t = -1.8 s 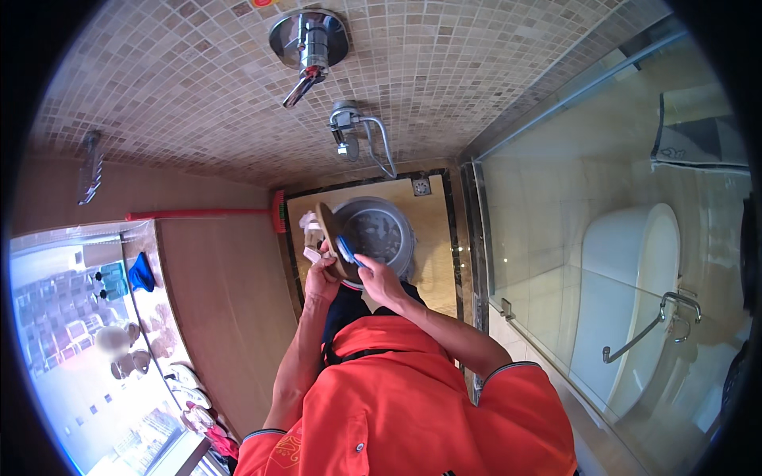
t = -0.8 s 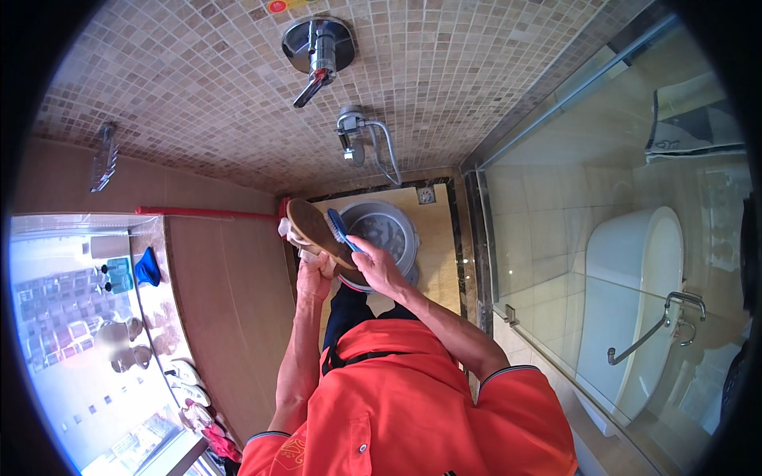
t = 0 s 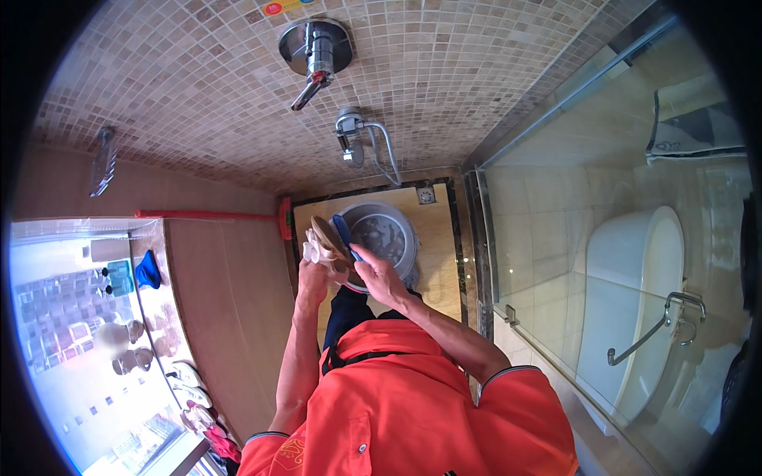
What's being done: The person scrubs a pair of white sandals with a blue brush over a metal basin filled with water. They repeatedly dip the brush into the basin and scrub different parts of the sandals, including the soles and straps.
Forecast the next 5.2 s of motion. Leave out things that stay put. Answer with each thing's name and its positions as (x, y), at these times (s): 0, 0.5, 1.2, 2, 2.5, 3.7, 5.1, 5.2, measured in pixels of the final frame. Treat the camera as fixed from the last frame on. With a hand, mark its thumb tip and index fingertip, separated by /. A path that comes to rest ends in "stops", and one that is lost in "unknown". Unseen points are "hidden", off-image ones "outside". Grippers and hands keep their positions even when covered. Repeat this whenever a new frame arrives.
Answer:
blue scrub brush: (344, 234) (346, 239) (344, 234) (359, 250) (355, 240) (368, 251) (378, 202) (362, 213)
pale pink sandal with bow and brown sole: (325, 246) (330, 254) (335, 247) (330, 255) (340, 258) (332, 242) (343, 248) (340, 249)
left hand: (328, 252)/(331, 243) (303, 255)/(330, 241) (318, 260)/(334, 239) (309, 259)/(326, 248) (323, 265)/(333, 244) (313, 269)/(316, 243) (321, 272)/(330, 244) (321, 270)/(329, 242)
right hand: (358, 264)/(354, 245) (363, 267)/(356, 249) (364, 262)/(355, 243) (377, 273)/(368, 255) (369, 267)/(362, 251) (380, 252)/(371, 244) (378, 229)/(380, 212) (373, 243)/(372, 222)

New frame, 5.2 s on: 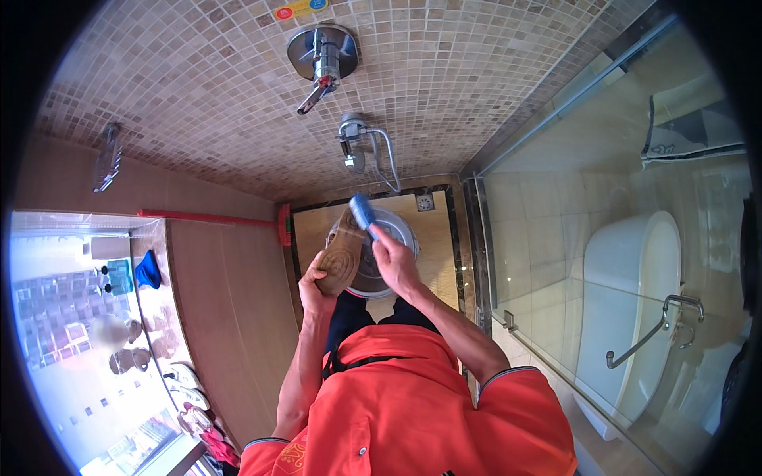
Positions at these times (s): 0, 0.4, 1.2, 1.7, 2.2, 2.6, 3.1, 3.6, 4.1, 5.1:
blue scrub brush: (364, 217) (348, 228) (371, 225) (381, 218) (369, 228) (307, 308) (259, 350) (195, 350) (175, 312) (177, 332)
pale pink sandal with bow and brown sole: (342, 252) (340, 261) (347, 262) (355, 268) (344, 283) (307, 337) (260, 371) (175, 370) (171, 337) (173, 346)
left hand: (323, 273)/(331, 245) (324, 271)/(331, 247) (326, 276)/(335, 253) (334, 284)/(342, 261) (329, 302)/(327, 279) (301, 354)/(297, 330) (265, 388)/(253, 365) (198, 378)/(183, 371) (195, 330)/(177, 327) (186, 341)/(177, 341)
right hand: (375, 246)/(374, 226) (365, 252)/(359, 236) (380, 248)/(376, 233) (393, 239)/(388, 226) (385, 248)/(377, 233) (332, 318)/(318, 308) (285, 358)/(268, 351) (215, 356)/(204, 347) (191, 319)/(186, 311) (187, 333)/(183, 326)

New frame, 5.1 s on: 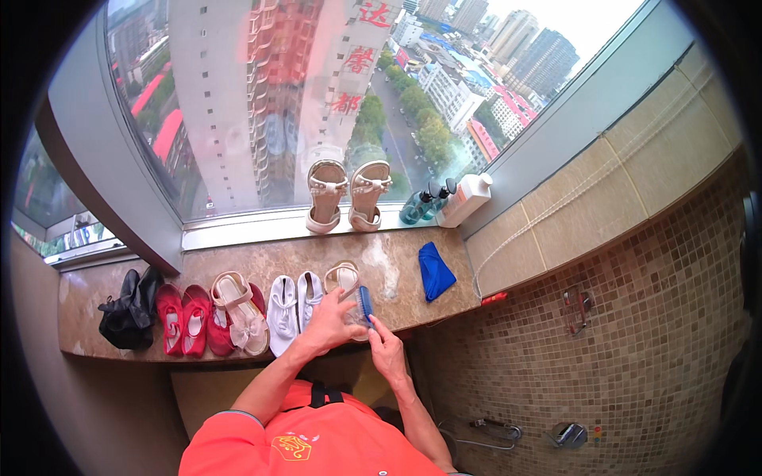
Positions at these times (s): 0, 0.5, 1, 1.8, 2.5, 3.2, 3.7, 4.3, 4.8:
blue scrub brush: (364, 306) (372, 303) (374, 305) (433, 381) (423, 461) (426, 466) (442, 466) (443, 458) (445, 454)
white strappy sandal: (325, 196) (325, 196) (332, 195) (446, 348) (441, 451) (443, 457) (452, 456) (447, 462) (449, 461)
left hand: (360, 325)/(351, 302) (330, 239)/(317, 218) (325, 225)/(314, 225) (412, 350)/(394, 345) (418, 441)/(426, 436) (428, 451)/(431, 445) (447, 434)/(438, 446) (433, 453)/(437, 451) (440, 447)/(439, 450)
right hand: (372, 330)/(372, 316) (370, 329)/(375, 315) (369, 334)/(377, 320) (417, 404)/(428, 392) (413, 469)/(418, 464) (414, 475)/(420, 471) outside/(436, 472) (433, 466)/(438, 460) (433, 464)/(437, 459)

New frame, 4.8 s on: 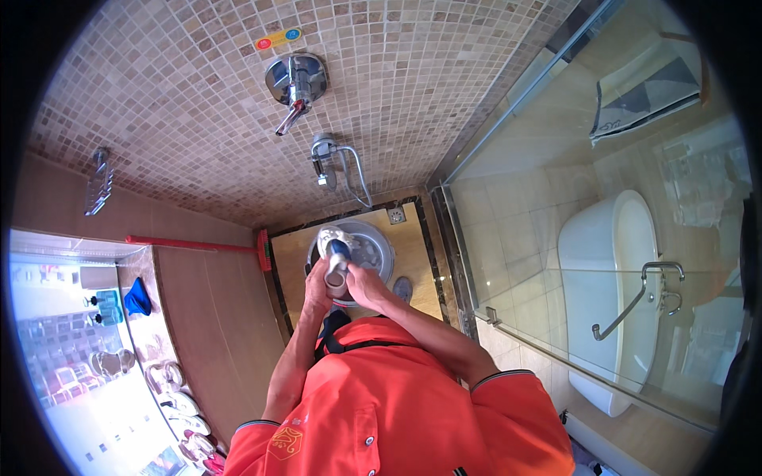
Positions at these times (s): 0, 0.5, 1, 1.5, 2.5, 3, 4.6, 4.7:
left hand: (326, 260)/(337, 255) (335, 268)/(346, 268) (334, 284)/(336, 275) (331, 277)/(335, 269) (332, 277)/(335, 269) (332, 273)/(338, 269) (323, 260)/(335, 262) (324, 261)/(336, 262)

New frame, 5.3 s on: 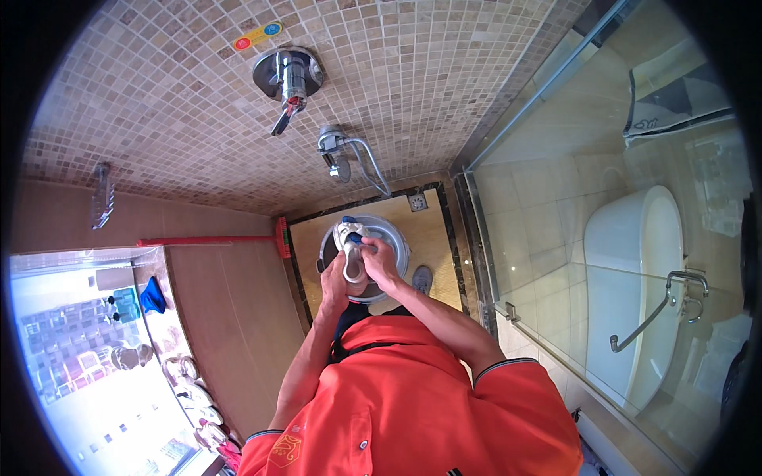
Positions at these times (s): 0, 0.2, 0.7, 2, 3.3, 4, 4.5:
blue scrub brush: (354, 237) (348, 247) (350, 247) (349, 248) (359, 281) (353, 247) (360, 238)
white strappy sandal: (351, 252) (343, 252) (346, 253) (340, 254) (333, 258) (345, 254) (349, 249)
left hand: (338, 252)/(350, 254) (329, 250)/(345, 254) (327, 250)/(344, 252) (321, 256)/(338, 256) (311, 259)/(331, 252) (331, 255)/(341, 249) (340, 252)/(345, 242)
right hand: (362, 246)/(364, 242) (360, 266)/(361, 258) (360, 264)/(360, 257) (363, 269)/(362, 261) (377, 295)/(375, 281) (359, 266)/(360, 255) (357, 250)/(361, 245)

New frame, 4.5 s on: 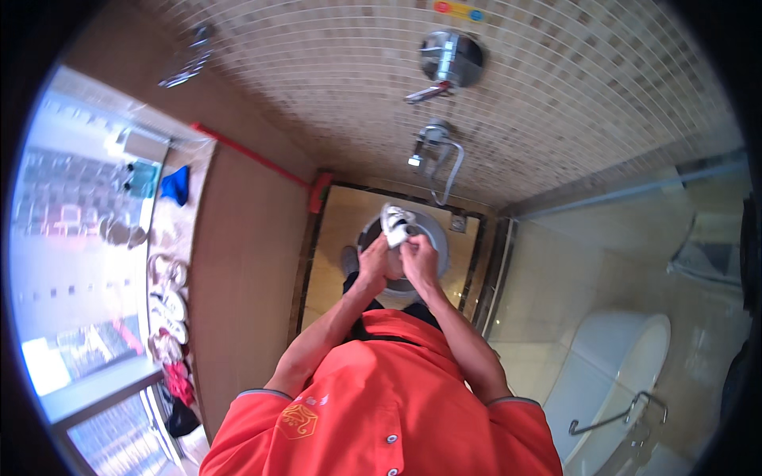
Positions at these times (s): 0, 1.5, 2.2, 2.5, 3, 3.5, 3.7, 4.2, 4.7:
blue scrub brush: (412, 233) (399, 239) (387, 262) (399, 245) (397, 240) (398, 234) (400, 252) (396, 263) (409, 256)
white strappy sandal: (396, 238) (385, 244) (377, 244) (391, 246) (390, 244) (388, 240) (384, 242) (391, 253) (397, 260)
left hand: (387, 236)/(395, 229) (374, 241)/(387, 234) (364, 242)/(379, 237) (377, 245)/(389, 239) (378, 246)/(389, 235) (377, 243)/(387, 233) (373, 241)/(385, 231) (379, 252)/(393, 250) (386, 254)/(399, 255)
right hand: (405, 242)/(409, 240) (396, 260)/(403, 252) (386, 283)/(391, 267) (392, 260)/(401, 249) (389, 258)/(397, 248) (392, 257)/(402, 250) (394, 281)/(404, 265) (392, 283)/(400, 274) (401, 275)/(406, 272)

